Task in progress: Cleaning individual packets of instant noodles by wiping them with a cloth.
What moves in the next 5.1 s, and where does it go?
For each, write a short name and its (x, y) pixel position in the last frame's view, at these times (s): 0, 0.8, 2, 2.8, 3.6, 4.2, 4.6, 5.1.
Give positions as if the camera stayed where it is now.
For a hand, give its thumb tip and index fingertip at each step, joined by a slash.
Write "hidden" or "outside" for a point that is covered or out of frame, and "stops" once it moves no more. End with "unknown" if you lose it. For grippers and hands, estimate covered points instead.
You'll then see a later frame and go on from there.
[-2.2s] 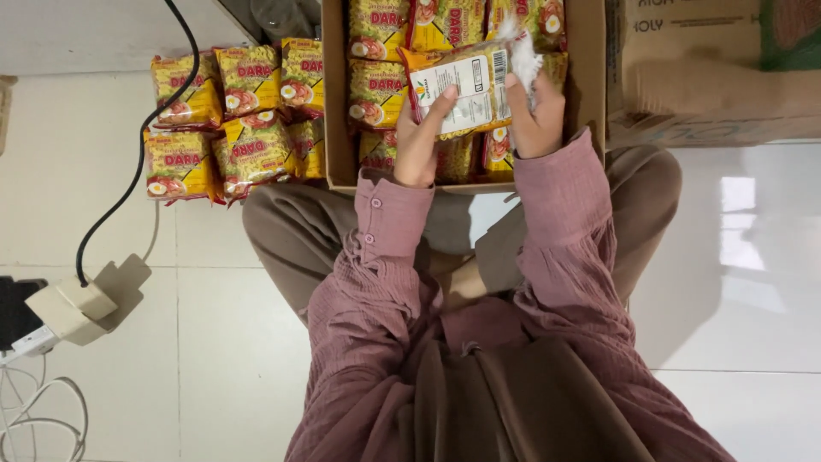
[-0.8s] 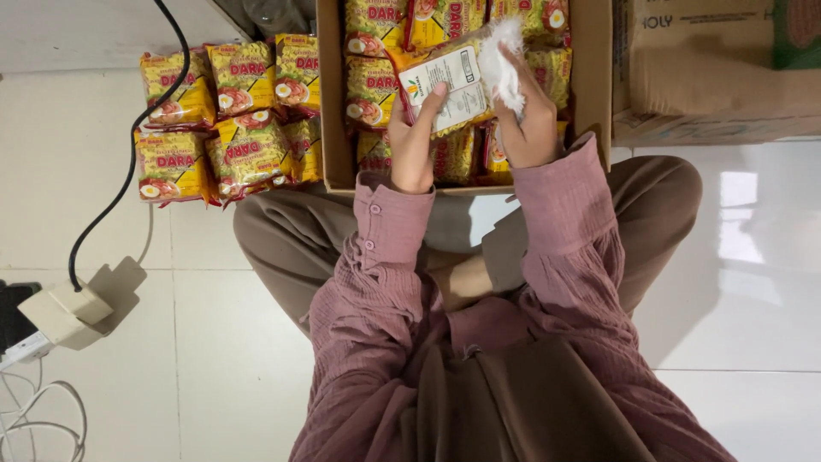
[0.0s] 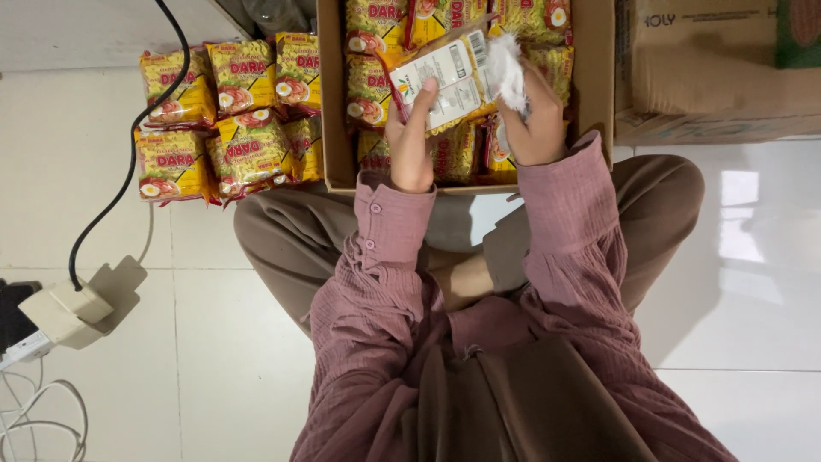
yellow instant noodle packet: (445, 80) (452, 82) (456, 82) (453, 89) (457, 95) (444, 87) (447, 92) (437, 85)
fluffy white cloth: (508, 72) (515, 70) (499, 58) (490, 58) (498, 57) (500, 67) (494, 64) (514, 78)
left hand: (432, 87)/(389, 104) (429, 85)/(397, 82) (419, 84)/(422, 65) (405, 86)/(419, 64) (410, 87)/(420, 67) (395, 90)/(430, 67) (400, 88)/(423, 66) (389, 87)/(415, 63)
right hand: (503, 93)/(507, 56) (514, 84)/(516, 59) (502, 105)/(494, 56) (501, 106)/(493, 56) (506, 93)/(507, 48) (510, 100)/(502, 58) (492, 101)/(500, 52) (524, 92)/(533, 59)

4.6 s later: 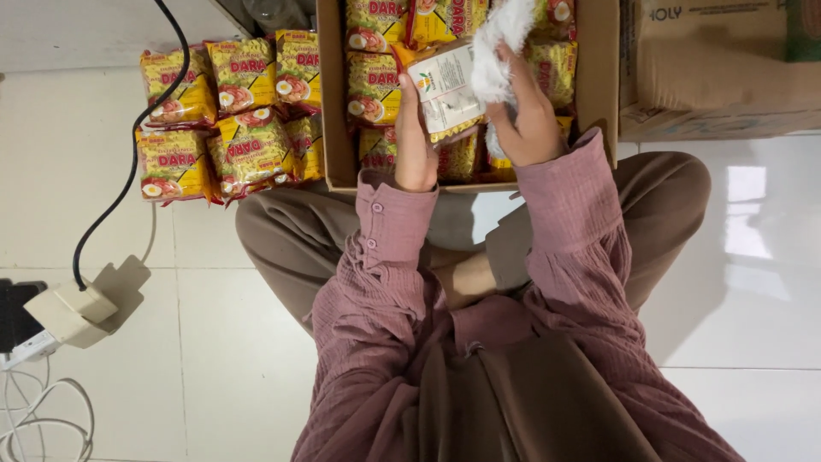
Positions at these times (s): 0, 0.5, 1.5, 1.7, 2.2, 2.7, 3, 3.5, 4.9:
fluffy white cloth: (496, 58) (518, 72) (488, 71) (489, 73) (556, 69) (533, 74) (543, 73) (552, 73) (480, 67)
left hand: (401, 83)/(424, 61) (390, 82)/(417, 58) (415, 82)/(413, 70) (413, 79)/(417, 67) (402, 82)/(402, 71) (403, 81)/(403, 72) (403, 82)/(404, 71) (408, 81)/(408, 72) (419, 82)/(434, 55)
right hand: (494, 96)/(503, 46) (528, 87)/(537, 52) (465, 105)/(489, 54) (481, 112)/(497, 61) (552, 80)/(566, 84) (562, 66)/(565, 42) (587, 53)/(552, 22) (561, 65)/(575, 26) (508, 121)/(480, 65)

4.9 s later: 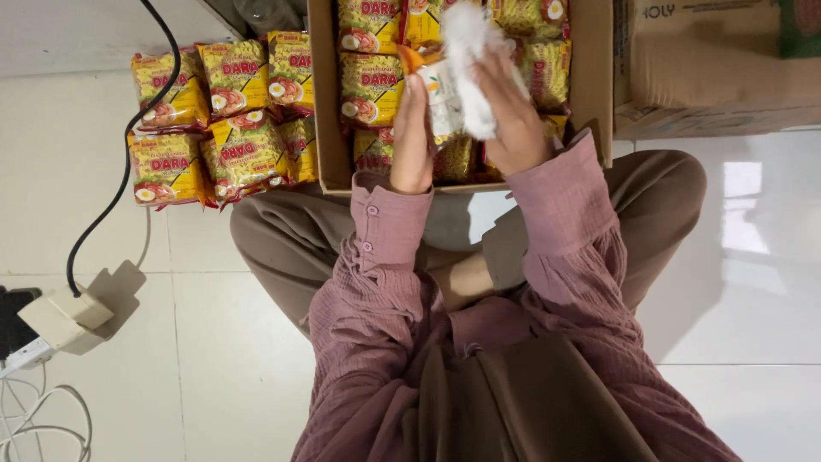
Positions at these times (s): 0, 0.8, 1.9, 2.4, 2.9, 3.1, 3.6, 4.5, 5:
yellow instant noodle packet: (449, 90) hidden (448, 88) (451, 85) (456, 88) (459, 88) (447, 85) (474, 94) (468, 93)
fluffy white cloth: (473, 65) (457, 86) (490, 55) (511, 71) (528, 72) (532, 72) (520, 81) (543, 78) (537, 77)
left hand: (412, 81)/(428, 54) (427, 93)/(423, 65) (396, 82)/(419, 59) (395, 84)/(405, 66) (402, 81)/(435, 60) (402, 82)/(431, 61) (388, 86)/(421, 63) (434, 87)/(441, 65) (421, 85)/(422, 61)
right hand: (502, 119)/(474, 64) (468, 140)/(448, 88) (501, 108)/(499, 51) (518, 91)/(516, 68) (530, 85)/(532, 59) (536, 76)/(540, 48) (524, 79)/(519, 81) (559, 71)/(567, 47) (546, 72)/(556, 45)

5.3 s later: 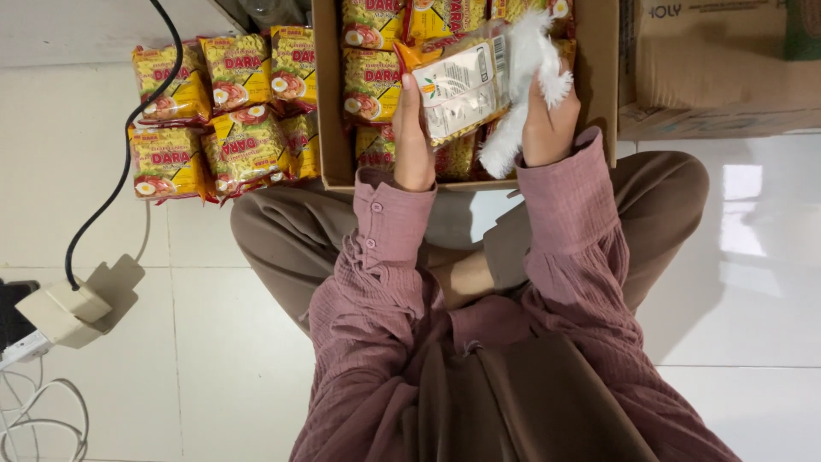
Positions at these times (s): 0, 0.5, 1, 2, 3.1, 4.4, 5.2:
yellow instant noodle packet: (457, 86) (448, 81) (475, 90) (480, 97) (479, 99) (464, 84) hidden
fluffy white cloth: (530, 77) (519, 82) (540, 77) (545, 68) (545, 68) (513, 64) (455, 96)
left hand: (404, 82)/(414, 60) (395, 83)/(402, 63) (436, 85)/(440, 59) (443, 88)/(461, 65) (426, 84)/(445, 56) (432, 83)/(414, 61) (420, 88)/(431, 60)
right hand: (537, 74)/(545, 47) (530, 78)/(536, 53) (551, 72)/(560, 44) (557, 72)/(570, 40) (540, 71)/(532, 63) (512, 103)/(504, 62) (489, 175)/(436, 111)

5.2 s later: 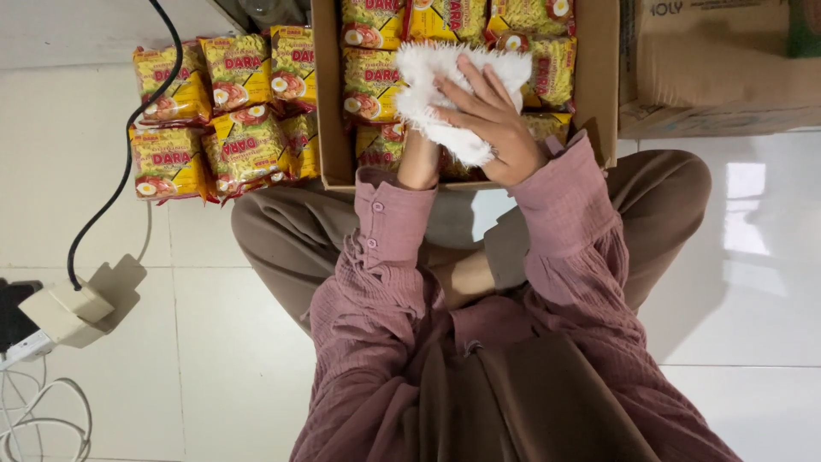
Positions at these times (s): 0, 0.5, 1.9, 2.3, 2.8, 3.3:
fluffy white cloth: (454, 94) (461, 93) (457, 86) (460, 88) (516, 56) (517, 58)
left hand: (419, 86)/(430, 58) (432, 88)/(450, 78) (412, 92)/(427, 71) (401, 79)/(424, 55) (407, 83)/(433, 62) (392, 91)/(416, 64)
right hand: (488, 173)/(434, 109) (455, 117)/(444, 99) (458, 116)/(450, 80) (464, 127)/(456, 83) (509, 82)/(522, 41) (517, 87)/(539, 59)

